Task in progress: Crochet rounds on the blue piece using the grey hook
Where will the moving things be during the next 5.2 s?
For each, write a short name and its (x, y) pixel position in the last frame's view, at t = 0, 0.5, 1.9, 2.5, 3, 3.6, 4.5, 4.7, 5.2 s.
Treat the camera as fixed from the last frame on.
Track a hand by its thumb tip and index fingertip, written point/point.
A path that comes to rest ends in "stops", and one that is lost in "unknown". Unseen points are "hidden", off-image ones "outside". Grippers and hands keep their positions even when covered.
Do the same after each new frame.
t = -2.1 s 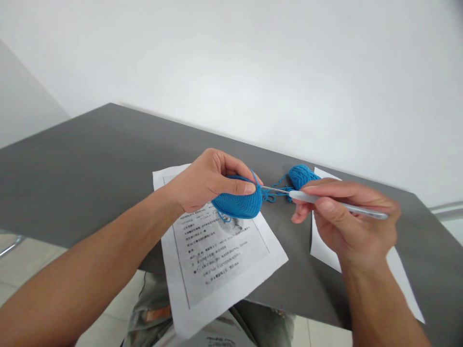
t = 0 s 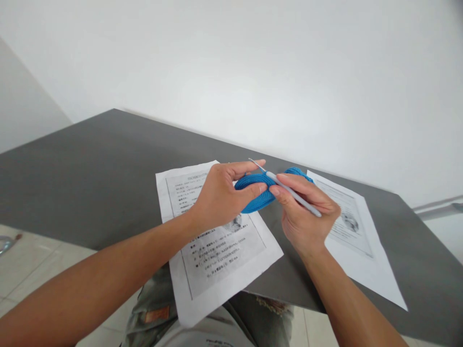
blue crocheted piece: (255, 196) (260, 191) (213, 160) (229, 178) (228, 187) (217, 187) (191, 156) (185, 155) (179, 140)
grey crochet hook: (285, 188) (292, 184) (224, 153) (246, 175) (248, 189) (237, 184) (200, 136) (193, 135) (183, 112)
blue yarn ball: (298, 174) (298, 174) (298, 174) (298, 174) (298, 174) (298, 174) (305, 189) (303, 181) (316, 187)
left hand: (271, 185)/(270, 169) (280, 172)/(273, 168) (209, 90)/(209, 125) (232, 123)/(228, 141) (236, 145)/(235, 160) (220, 130)/(219, 153) (178, 119)/(188, 120) (168, 118)/(179, 119) (158, 96)/(158, 112)
right hand: (271, 186)/(282, 178) (275, 180)/(287, 170) (281, 178)/(275, 172) (267, 162)/(261, 158) (252, 173)/(252, 169) (236, 182)/(241, 180) (345, 125)/(344, 121) (374, 107)/(361, 108) (400, 98)/(384, 105)

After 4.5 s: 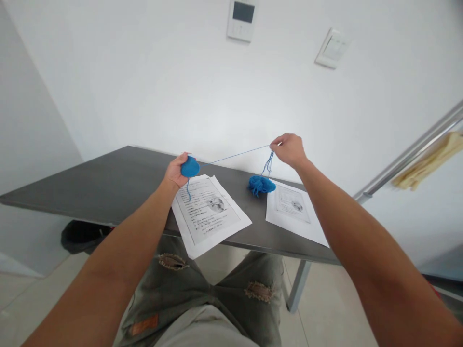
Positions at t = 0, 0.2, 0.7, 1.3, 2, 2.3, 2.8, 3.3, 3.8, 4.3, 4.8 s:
blue crocheted piece: (190, 168) (186, 168) (185, 157) (186, 129) (210, 149) (229, 167) (232, 181) (233, 183) stops
grey crochet hook: (195, 156) (191, 156) (188, 143) (191, 113) (220, 139) (240, 161) (244, 173) (244, 173) (245, 172) (249, 171) (251, 171)
blue yarn ball: (263, 185) (262, 181) (271, 184) (277, 186) (273, 186) stops
left hand: (184, 147)/(188, 148) (178, 147)/(183, 148) (175, 137)/(176, 143) (187, 106)/(179, 115) (218, 132)/(209, 138) (237, 152)/(230, 161) (239, 175)/(237, 174) stops
right hand: (269, 146)/(270, 144) (277, 137)/(274, 138) (284, 133)/(282, 136) (304, 93)/(303, 94) (255, 171)/(257, 163) (245, 168)/(248, 155) (246, 170)/(244, 170) (240, 172)/(244, 171) (243, 170)/(243, 171) (247, 169)/(246, 170) (251, 169)/(248, 171)

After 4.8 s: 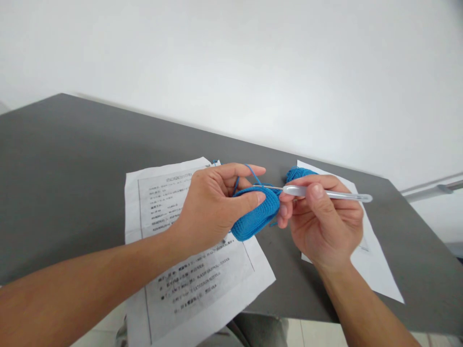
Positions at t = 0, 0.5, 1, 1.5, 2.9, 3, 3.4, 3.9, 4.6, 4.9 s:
blue crocheted piece: (255, 213) (256, 215) (255, 214) (256, 213) (253, 212) (253, 212) (252, 207) (249, 186) (254, 199) (252, 194)
grey crochet hook: (313, 193) (322, 196) (330, 201) (317, 194) (334, 203) (333, 203) (338, 213) (334, 227) (309, 212) (291, 218)
left hand: (276, 196)/(267, 175) (273, 197)/(267, 176) (271, 194)/(267, 176) (269, 195)/(267, 177) (270, 192)/(266, 171) (269, 192)/(265, 170) (264, 189)/(266, 170) (252, 181)/(266, 163) (277, 178)/(269, 155) (280, 169)/(270, 146)
right hand: (313, 186)/(298, 185) (316, 190)/(306, 188) (311, 196)/(310, 189) (310, 190)/(300, 185) (317, 196)/(309, 188) (316, 196)/(309, 189) (303, 202)/(302, 189) (282, 204)/(290, 191) (276, 197)/(288, 184) (264, 207)/(270, 186)

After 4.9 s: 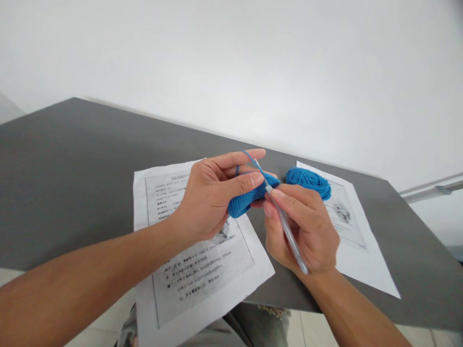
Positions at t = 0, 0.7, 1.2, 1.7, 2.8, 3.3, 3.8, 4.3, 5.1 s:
blue crocheted piece: (250, 197) (248, 195) (245, 194) (239, 190) (248, 194) (245, 194) (241, 193) (236, 196) (232, 201)
grey crochet hook: (282, 218) (296, 218) (288, 221) (289, 227) (300, 200) (281, 214) (307, 204) (319, 209) (324, 210)
left hand: (274, 176)/(266, 155) (272, 179)/(264, 152) (265, 178)/(261, 156) (253, 180)/(260, 174) (263, 177)/(267, 160) (276, 172)/(266, 150) (269, 172)/(268, 148) (259, 181)/(264, 161) (259, 190)/(265, 171)
right hand: (261, 208)/(264, 191) (268, 209)/(280, 194) (272, 212)/(263, 203) (274, 218)/(262, 211) (277, 182)/(270, 179) (262, 196)/(257, 176) (279, 199)/(285, 180) (290, 204)/(294, 188) (294, 208)/(297, 193)

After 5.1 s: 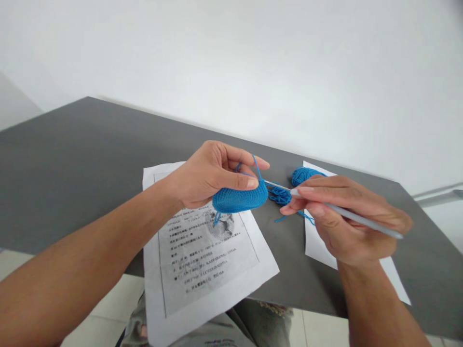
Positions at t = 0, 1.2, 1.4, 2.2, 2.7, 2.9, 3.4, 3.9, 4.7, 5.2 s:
blue crocheted piece: (240, 197) (238, 199) (247, 194) (254, 196) (255, 197) (254, 199) (255, 186) (250, 178) (257, 180) (252, 188)
grey crochet hook: (331, 207) (323, 194) (305, 182) (307, 185) (319, 193) (323, 196) (327, 201) (321, 207) (310, 207) (297, 217)
left hand: (267, 187)/(273, 169) (268, 192)/(264, 182) (274, 183)/(268, 174) (277, 189)/(273, 181) (277, 191)/(277, 168) (274, 192)/(275, 168) (266, 188)/(275, 162) (261, 177)/(272, 157) (281, 177)/(277, 156) (287, 170)/(274, 143)
right hand: (301, 205)/(304, 190) (320, 188)/(307, 185) (307, 176)/(295, 176) (304, 180)/(297, 170) (308, 191)/(302, 180) (308, 195)/(303, 185) (299, 197)/(299, 185) (286, 196)/(288, 183) (278, 194)/(285, 177) (270, 199)/(281, 180)

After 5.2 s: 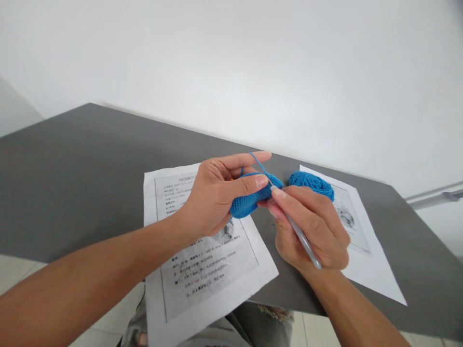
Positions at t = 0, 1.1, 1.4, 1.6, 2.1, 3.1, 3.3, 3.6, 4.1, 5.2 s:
blue crocheted piece: (253, 198) (251, 197) (249, 196) (246, 195) (242, 189) (243, 195) (246, 197) (251, 199) (255, 196) (250, 204)
grey crochet hook: (293, 224) (289, 223) (294, 220) (294, 220) (295, 230) (322, 216) (318, 197) (306, 206) (297, 189) (286, 230)
left hand: (284, 183)/(272, 156) (286, 179)/(281, 157) (281, 188)/(273, 158) (273, 182)/(267, 160) (257, 184)/(263, 171) (259, 192)/(264, 188) (264, 190)/(269, 184) (273, 187)/(272, 179) (269, 184)/(266, 157) (281, 185)/(286, 151)
right hand: (269, 206)/(279, 192) (273, 213)/(273, 201) (271, 211)/(274, 198) (272, 210)/(271, 198) (277, 214)/(268, 207) (294, 207)/(297, 193) (308, 190)/(295, 186) (281, 189)/(275, 186) (288, 177)/(279, 181) (268, 223)/(260, 225)

